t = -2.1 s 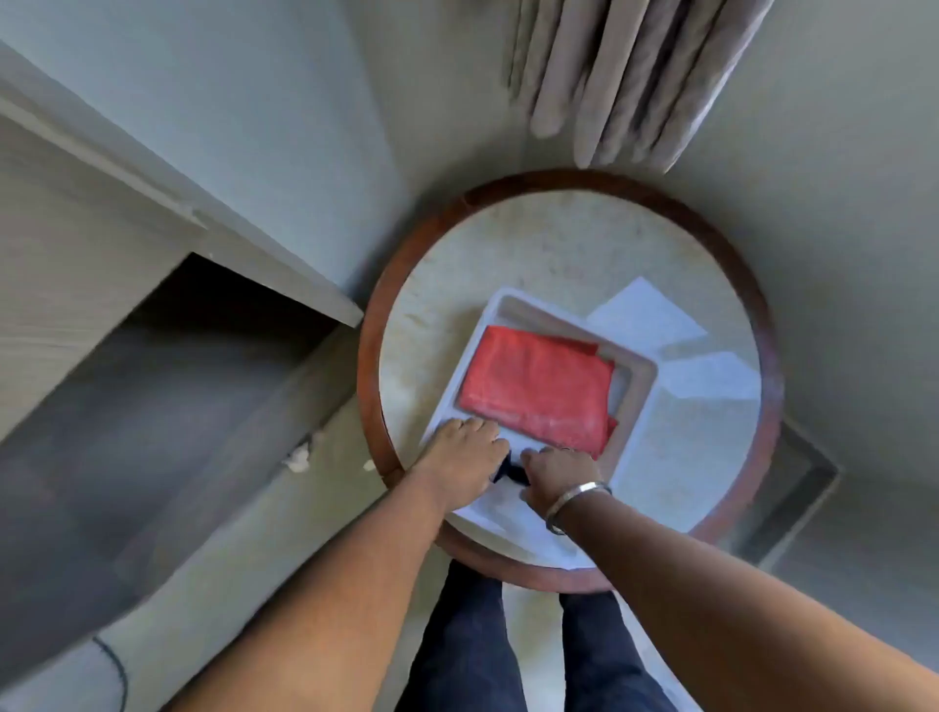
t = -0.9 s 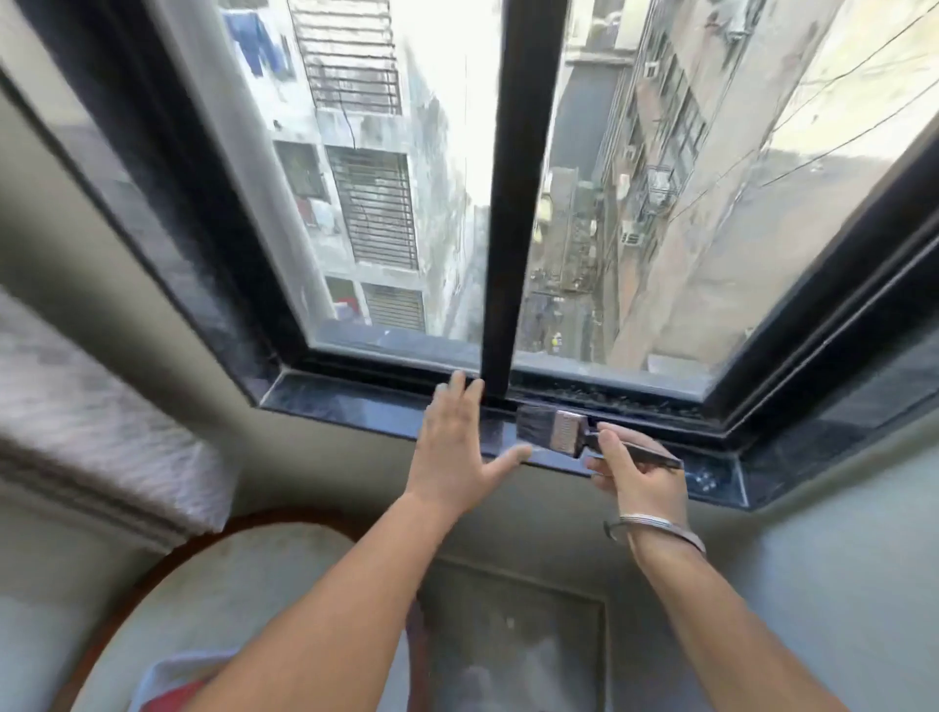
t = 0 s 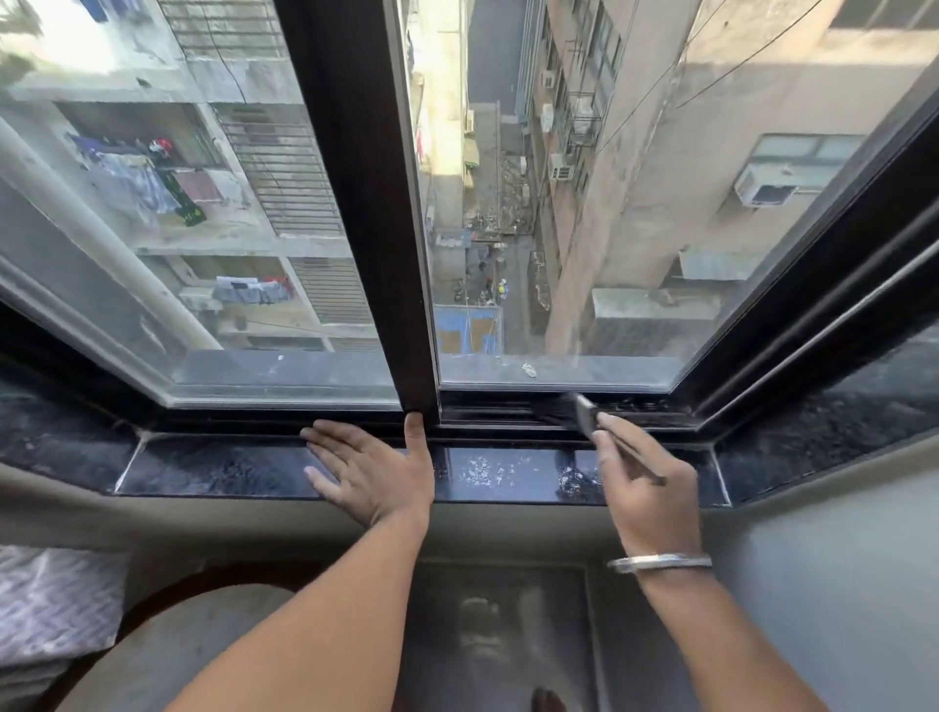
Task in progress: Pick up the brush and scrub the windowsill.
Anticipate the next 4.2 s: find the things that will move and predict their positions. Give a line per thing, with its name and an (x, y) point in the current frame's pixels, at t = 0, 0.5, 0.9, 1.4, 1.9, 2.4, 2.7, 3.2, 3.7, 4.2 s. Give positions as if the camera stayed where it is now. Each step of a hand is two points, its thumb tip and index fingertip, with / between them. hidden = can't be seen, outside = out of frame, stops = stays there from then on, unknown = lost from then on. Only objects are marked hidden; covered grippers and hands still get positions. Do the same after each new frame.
black-handled paintbrush: (602, 430) (499, 443) (650, 442) (487, 469) (654, 434) (534, 434) (717, 443) (663, 448) (664, 457) (486, 452)
right hand: (600, 437)/(602, 414) (499, 457)/(497, 430) (647, 458)/(646, 433) (484, 493)/(470, 468) (647, 442)/(668, 436) (531, 442)/(531, 426) (714, 440)/(714, 419) (661, 464)/(641, 428) (655, 491)/(637, 442) (495, 465)/(486, 457)

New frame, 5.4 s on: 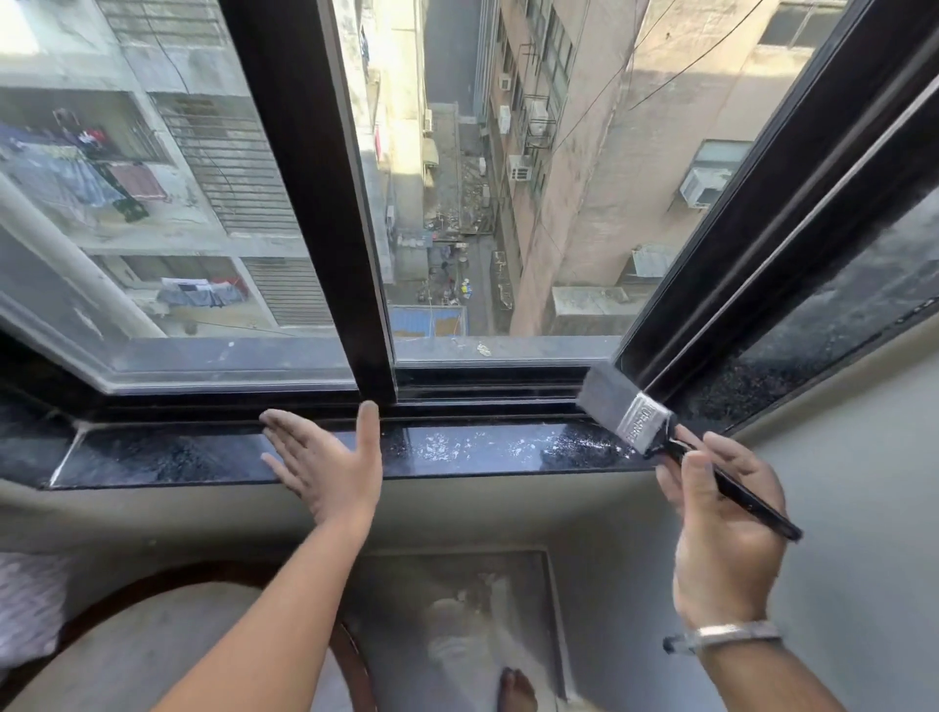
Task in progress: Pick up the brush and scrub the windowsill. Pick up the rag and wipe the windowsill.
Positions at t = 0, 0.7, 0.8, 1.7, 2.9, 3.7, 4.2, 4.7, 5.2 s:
black-handled paintbrush: (672, 443) (225, 450) (222, 446) hidden (231, 441) stops
red rag: hidden outside outside outside (356, 461) (604, 447) (446, 465) (636, 465) (653, 491)
left hand: (371, 403)/(272, 410) (175, 452)/(184, 422) (168, 444)/(183, 422) outside (330, 444)/(329, 426) (328, 403)/(248, 393) (327, 402)/(247, 394) (330, 403)/(251, 392) (333, 400)/(255, 389)
right hand: (706, 452)/(709, 443) (267, 445)/(298, 444) (270, 439)/(300, 438) outside (410, 505)/(373, 452) (583, 506)/(563, 433) (428, 505)/(417, 437) (605, 499)/(620, 428) (646, 506)/(640, 472)

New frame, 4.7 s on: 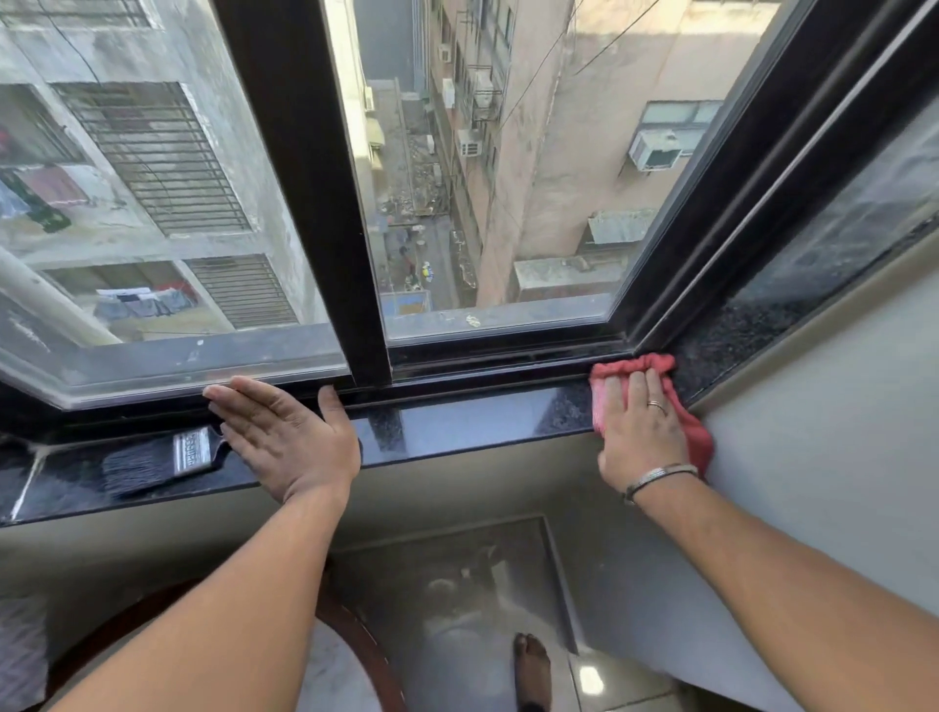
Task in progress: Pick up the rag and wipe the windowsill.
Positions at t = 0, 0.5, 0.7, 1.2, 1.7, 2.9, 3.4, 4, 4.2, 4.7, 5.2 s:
red rag: (647, 411) (670, 434) (658, 432) (672, 419) (608, 361) (468, 411) (660, 391) (631, 496) (531, 576) outside outside
left hand: (319, 388)/(230, 384) (322, 384)/(234, 381) (323, 385)/(235, 382) (474, 409)/(462, 341) (407, 417)/(355, 349) (371, 423)/(304, 347) (480, 426)/(471, 352) (495, 437)/(484, 420) (455, 411)/(457, 507) outside outside
right hand: (613, 451)/(621, 380) (656, 452)/(646, 420) (635, 454)/(639, 396) (630, 435)/(639, 393) (562, 367)/(610, 323) (433, 468)/(412, 400) (622, 414)/(626, 356) (596, 486)/(602, 456) (494, 509)/(501, 490) (285, 681)/(250, 663) outside

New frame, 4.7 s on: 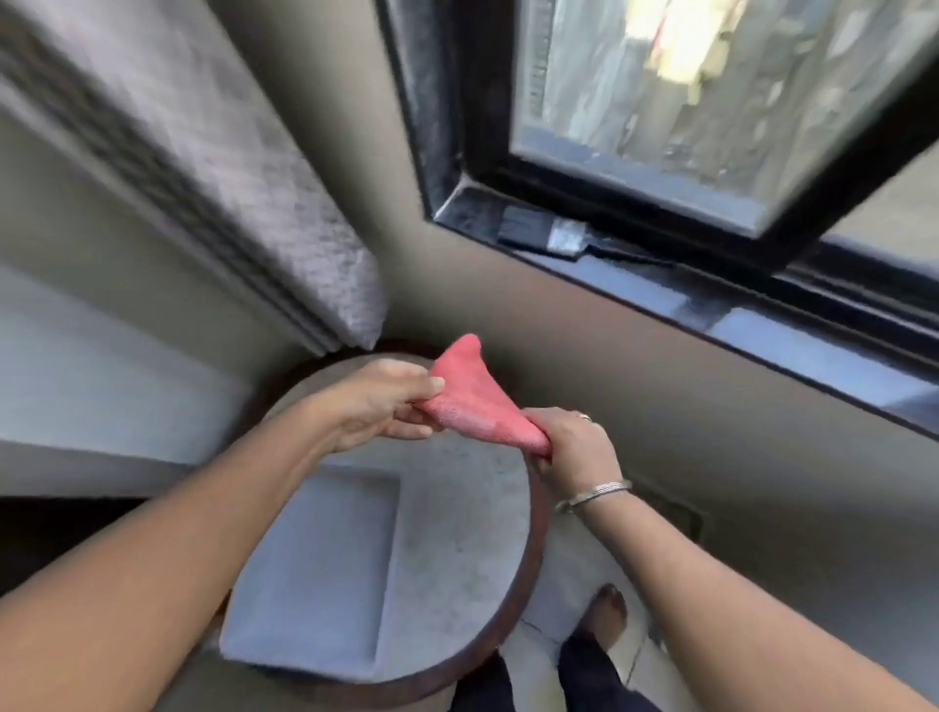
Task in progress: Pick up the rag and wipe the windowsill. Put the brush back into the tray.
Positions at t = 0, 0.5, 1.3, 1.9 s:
black-handled paintbrush: (587, 242) (589, 242) (592, 242) (500, 346)
red rag: (478, 402) (309, 501) (326, 516) (326, 516)
left hand: (446, 384)/(447, 391) (275, 527)/(272, 516) (535, 248)/(544, 200) (443, 345)/(446, 318)
right hand: (534, 452)/(515, 423) (373, 527)/(357, 508) (608, 272)/(605, 241) (518, 365)/(536, 359)

